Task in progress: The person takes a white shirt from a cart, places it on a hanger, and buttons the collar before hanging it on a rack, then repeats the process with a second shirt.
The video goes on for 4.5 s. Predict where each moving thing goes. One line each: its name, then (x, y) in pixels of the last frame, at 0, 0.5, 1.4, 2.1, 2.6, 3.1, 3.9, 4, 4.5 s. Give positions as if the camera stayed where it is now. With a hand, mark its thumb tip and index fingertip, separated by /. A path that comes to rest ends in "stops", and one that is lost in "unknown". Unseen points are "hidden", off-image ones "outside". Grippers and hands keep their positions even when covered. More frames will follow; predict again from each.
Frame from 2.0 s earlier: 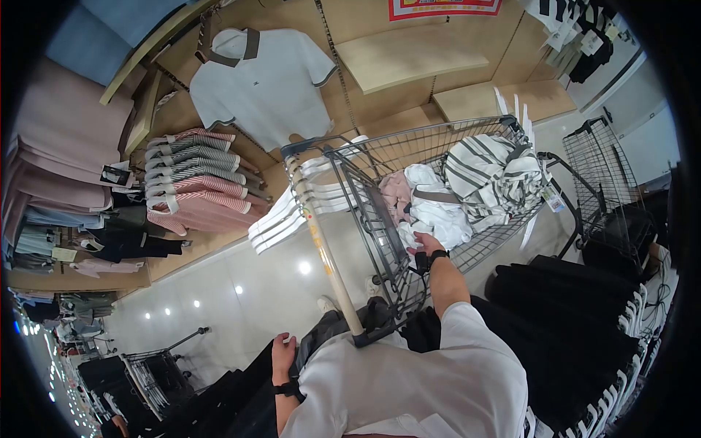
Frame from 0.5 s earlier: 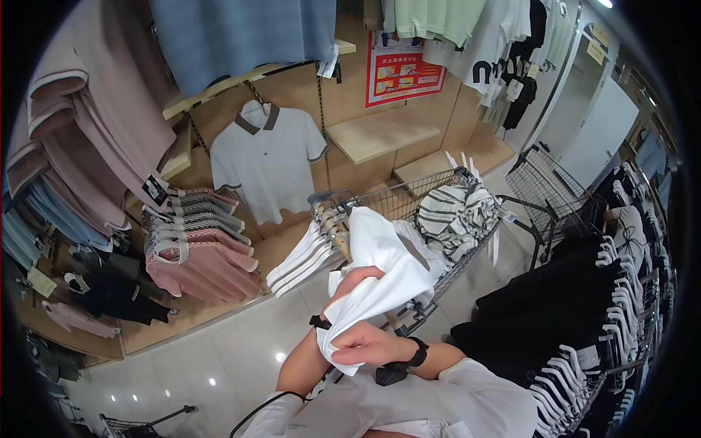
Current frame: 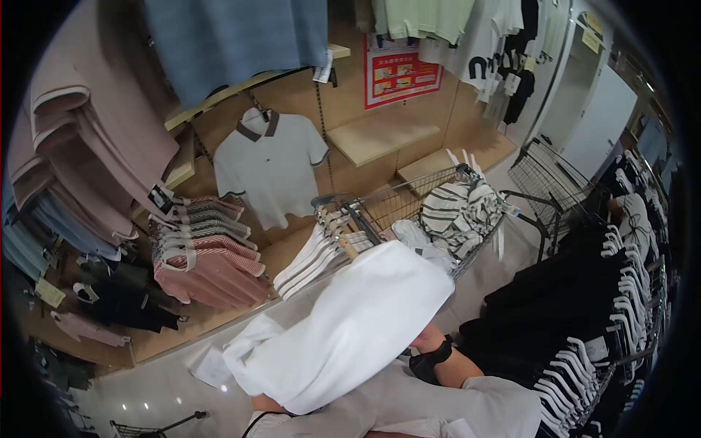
white polo shirt with brown collar: (345, 326) (347, 306) (263, 356) (284, 350) (279, 364) (246, 358) (257, 339) (261, 338) (259, 321)
left hand: (296, 363)/(303, 352) (275, 369)/(272, 359) (229, 366)/(229, 348) (230, 382)/(228, 354) (252, 350)/(250, 333) (221, 349)/(218, 345) (242, 359)/(237, 348) (240, 353)/(234, 345) (228, 322)/(223, 323)
right hand: (397, 314)/(378, 301) (351, 329)/(337, 316) (290, 348)/(284, 333) (288, 343)/(295, 316) (280, 361)/(277, 341) (272, 361)/(263, 343) (277, 317)/(269, 305) (279, 311)/(270, 300) (303, 283)/(309, 279)

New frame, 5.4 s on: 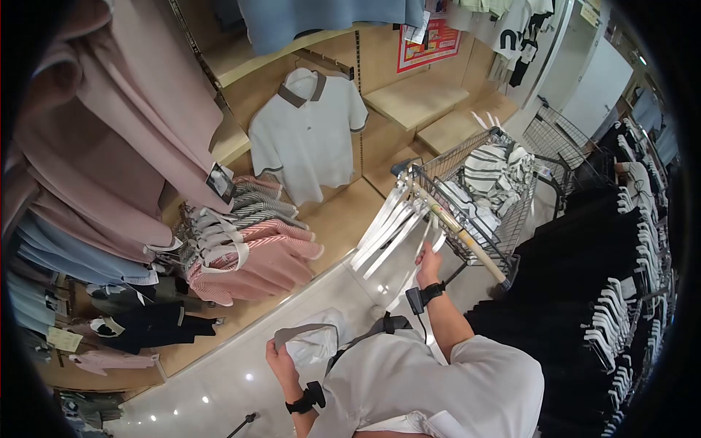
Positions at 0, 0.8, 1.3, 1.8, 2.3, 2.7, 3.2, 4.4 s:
white polo shirt with brown collar: (311, 342) (301, 338) (372, 335) (391, 373) (402, 358) (423, 353) (434, 348) (442, 361)
white hanger with metal hook: (416, 263) (385, 329) (409, 328) (445, 331) (434, 323) (436, 352) (396, 340) (435, 341)
left hand: (282, 341)/(283, 338) (282, 326)/(273, 319) (402, 348)/(394, 332) (437, 344)/(417, 344) (440, 352)/(420, 357) (437, 367)/(412, 365) (381, 362)/(363, 356) (410, 368)/(392, 366)
right hand: (426, 241)/(427, 249) (418, 335)/(422, 328) (414, 341)/(423, 336) (458, 332)/(460, 317) (436, 324)/(438, 309) (439, 313)/(436, 307) (478, 278)/(478, 271) (486, 332)/(491, 306)

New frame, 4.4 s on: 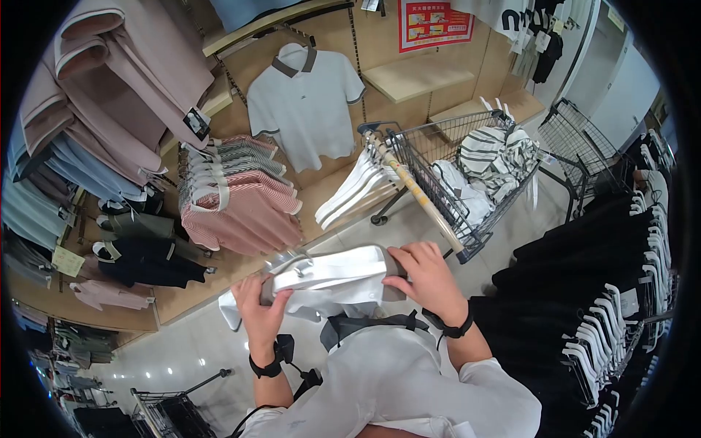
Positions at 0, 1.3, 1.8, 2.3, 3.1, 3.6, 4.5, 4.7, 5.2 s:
white polo shirt with brown collar: (323, 293) (289, 246) (319, 254) (320, 288) (350, 293) (327, 299) (321, 286) stops
white hanger with metal hook: (318, 266) (345, 216) (371, 206) (355, 238) (372, 264) (348, 269) (350, 262) stops
left hand: (293, 292)/(271, 280) (325, 278)/(305, 258) (331, 293)/(330, 285) (338, 297)/(344, 294) (359, 290)/(366, 283) (338, 295)/(343, 284) (334, 293)/(336, 285) (336, 295)/(335, 287) (341, 299)/(340, 291)
right hand: (389, 280)/(395, 247) (377, 262)/(382, 257) (396, 249)/(401, 248) (379, 264)/(388, 268) (392, 284)/(395, 286) (367, 284)/(365, 278) (352, 305)/(351, 298) (352, 303)/(349, 296) (351, 299)/(352, 292)

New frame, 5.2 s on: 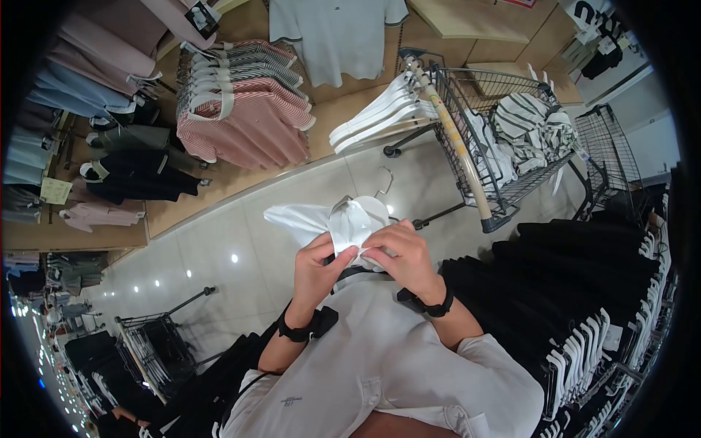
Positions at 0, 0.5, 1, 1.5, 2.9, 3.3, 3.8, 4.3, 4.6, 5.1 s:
white hanger with metal hook: (370, 206) (372, 203) (373, 205) (377, 208) (387, 210) (389, 207) (393, 209) (394, 209) (395, 207) (374, 202)
left hand: (354, 251)/(354, 240) (359, 248)/(359, 238) (340, 246)/(346, 234) (336, 235)/(347, 232) (353, 248)/(353, 239) (355, 248)/(355, 237) (356, 251)/(359, 240) (358, 252)/(360, 242) (360, 251)/(362, 240) (330, 242)/(331, 230)
right hand: (366, 254)/(370, 246) (371, 247)/(375, 238) (373, 246)/(379, 235) (370, 258)/(368, 250) (371, 249)/(370, 239) (371, 249)/(374, 238) (375, 251)/(376, 240) (379, 251)/(378, 240) (379, 249)/(381, 238) (380, 240)/(377, 229)

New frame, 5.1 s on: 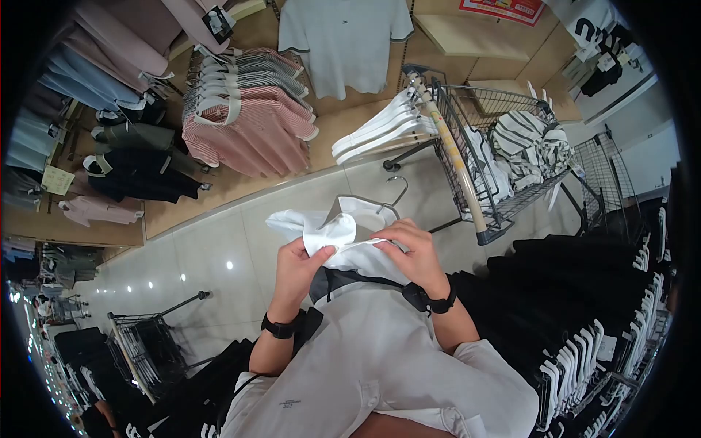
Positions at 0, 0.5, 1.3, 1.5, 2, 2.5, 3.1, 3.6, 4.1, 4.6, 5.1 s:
white polo shirt with brown collar: (337, 239) (350, 243) (386, 243) (385, 243) (377, 251) (371, 254) (352, 268) (344, 267) (337, 248) (252, 202) (209, 153)
white hanger with metal hook: (375, 210) (376, 225) hidden hidden hidden hidden (372, 268) (358, 266) (338, 226) (283, 186) (214, 142)
left hand: (331, 247)/(332, 236) (325, 253)/(321, 241) (372, 251)/(369, 252) (370, 254)/(370, 252) (368, 262)/(377, 254) (369, 270)/(378, 259) (373, 301)/(371, 297) (366, 302)/(361, 297) (348, 288)/(348, 282) (296, 235)/(292, 217) (216, 174)/(208, 157)
right hand: (379, 246)/(376, 236) (373, 266)/(367, 258) (385, 256)/(386, 247) (383, 257)/(386, 248) (383, 260)/(388, 248) (381, 267)/(381, 254) (390, 265)/(383, 258) (367, 286)/(372, 283) (353, 218)/(357, 222) (299, 157)/(308, 165) (218, 94)/(226, 92)

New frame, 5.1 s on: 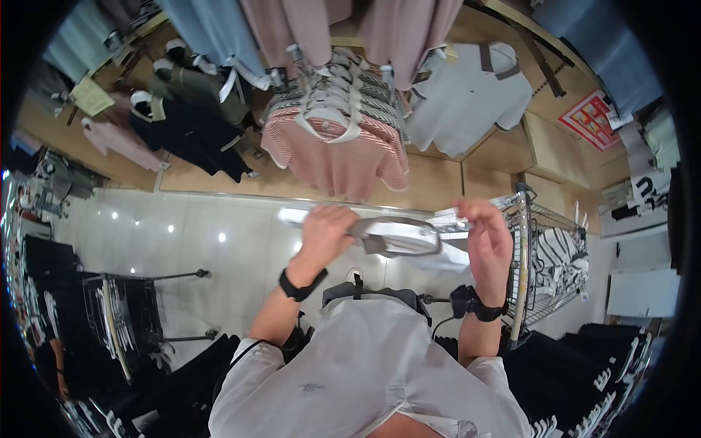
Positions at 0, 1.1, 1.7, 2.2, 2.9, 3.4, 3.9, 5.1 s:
white polo shirt with brown collar: (389, 239) (451, 163) (474, 153) (500, 141) (496, 99) (480, 89) (481, 94) (487, 93)
white hanger with metal hook: (400, 230) (490, 136) (519, 123) (521, 115) (522, 66) (512, 63) (509, 62) (513, 55)
left hand: (352, 236)/(355, 218) (464, 150)/(451, 141) (470, 138)/(469, 119) (417, 179)/(412, 167) (398, 203)/(392, 194) (394, 210)/(387, 203) (394, 214)/(387, 205) (423, 223)/(420, 215)
right hand: (477, 229)/(471, 218) (501, 161)/(501, 149) (525, 143)/(526, 133) (533, 134)/(532, 123) (536, 77)/(535, 72) (523, 78)/(521, 72) (521, 79)/(519, 70) (516, 282)/(531, 279)

